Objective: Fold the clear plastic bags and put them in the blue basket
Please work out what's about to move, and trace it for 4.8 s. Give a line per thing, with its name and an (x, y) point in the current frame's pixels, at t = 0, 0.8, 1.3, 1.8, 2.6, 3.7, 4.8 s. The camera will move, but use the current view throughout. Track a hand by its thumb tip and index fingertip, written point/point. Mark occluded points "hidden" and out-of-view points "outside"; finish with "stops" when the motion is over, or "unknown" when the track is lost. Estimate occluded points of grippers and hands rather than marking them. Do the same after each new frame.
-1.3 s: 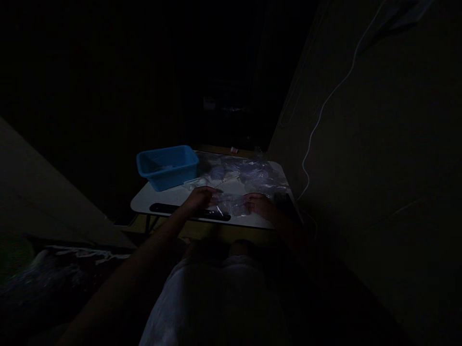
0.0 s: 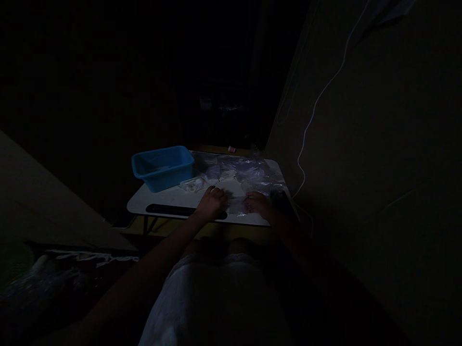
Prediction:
left hand: (223, 202)/(224, 202) (218, 203)/(221, 199) (232, 218)/(231, 211) (226, 210)/(228, 198) (227, 210)/(227, 197) (223, 206)/(224, 206) (228, 206)/(233, 203)
right hand: (243, 201)/(246, 195) (244, 207)/(237, 205) (242, 207)/(235, 204) (241, 207)/(236, 207) (241, 205)/(242, 212) (242, 207)/(242, 211) (241, 211)/(238, 212)

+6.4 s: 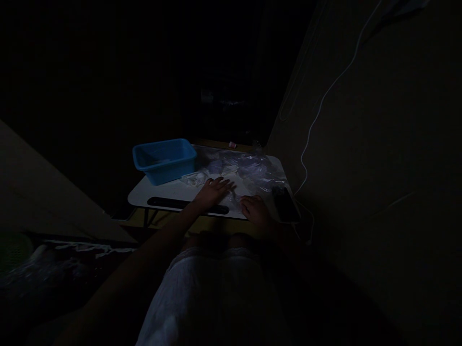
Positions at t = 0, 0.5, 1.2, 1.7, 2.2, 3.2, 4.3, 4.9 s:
left hand: (221, 193)/(232, 185) (218, 197)/(222, 195) (219, 207)/(225, 201) (215, 207)/(221, 206) (225, 205)/(227, 208) (226, 214)/(228, 212) (263, 206)/(261, 194) (270, 204)/(257, 195)
right hand: (243, 208)/(239, 206) (245, 210)/(241, 209) (248, 213)/(242, 212) (250, 210)/(244, 211) (250, 210)/(245, 213) (253, 215)/(249, 217) unknown

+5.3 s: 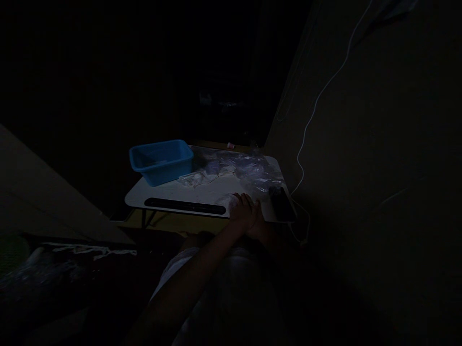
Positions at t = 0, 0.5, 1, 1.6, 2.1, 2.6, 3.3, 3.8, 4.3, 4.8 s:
clear plastic bag: (227, 203) (218, 200) (232, 205) (229, 203) (224, 198) (225, 198) (228, 197) stops
left hand: (257, 203)/(245, 195) (245, 205)/(232, 197) (230, 207)/(221, 196) (220, 203)/(216, 193) unknown

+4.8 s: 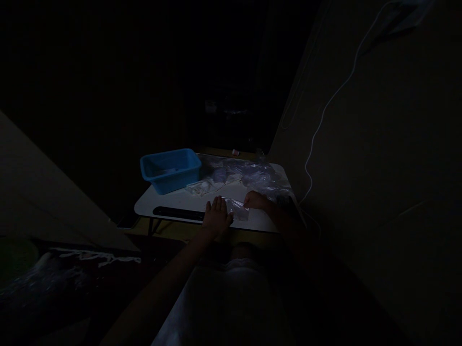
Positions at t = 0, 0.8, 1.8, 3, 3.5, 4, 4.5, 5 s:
clear plastic bag: (236, 209) (237, 205) (240, 201) (225, 205) (227, 202) (227, 203) (234, 203) (230, 205)
right hand: (245, 208)/(245, 207) (247, 197)/(245, 200) (245, 201)/(243, 195) (233, 213)/(238, 199) (235, 215)/(236, 199) (236, 218)/(232, 203) (236, 213)/(237, 200) (235, 212)/(238, 200)

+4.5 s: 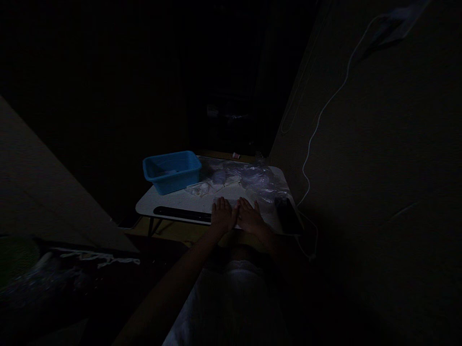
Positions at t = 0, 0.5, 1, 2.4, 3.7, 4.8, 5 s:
left hand: (236, 208)/(227, 201) (223, 210)/(218, 200) (223, 211)/(217, 199) (218, 213)/(222, 198) (217, 212)/(224, 197) (234, 214)/(238, 202) (233, 215)/(239, 202)

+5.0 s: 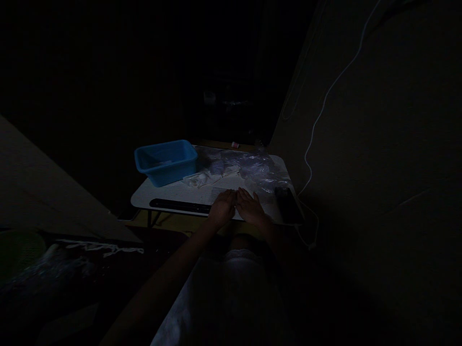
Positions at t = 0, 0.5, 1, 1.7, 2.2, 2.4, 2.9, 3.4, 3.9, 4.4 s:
clear plastic bag: (232, 197) (232, 196) (232, 196) (234, 197) (231, 197) (232, 197) (231, 197) (227, 197) (225, 196) (223, 196)
left hand: (232, 206)/(237, 192) (233, 207)/(238, 191) (231, 204)/(236, 190) (229, 205)/(232, 189) (220, 203)/(224, 189) (227, 207)/(226, 189) (223, 201)/(225, 188) (212, 202)/(217, 190) (205, 198)/(212, 185) (247, 199)/(244, 192)

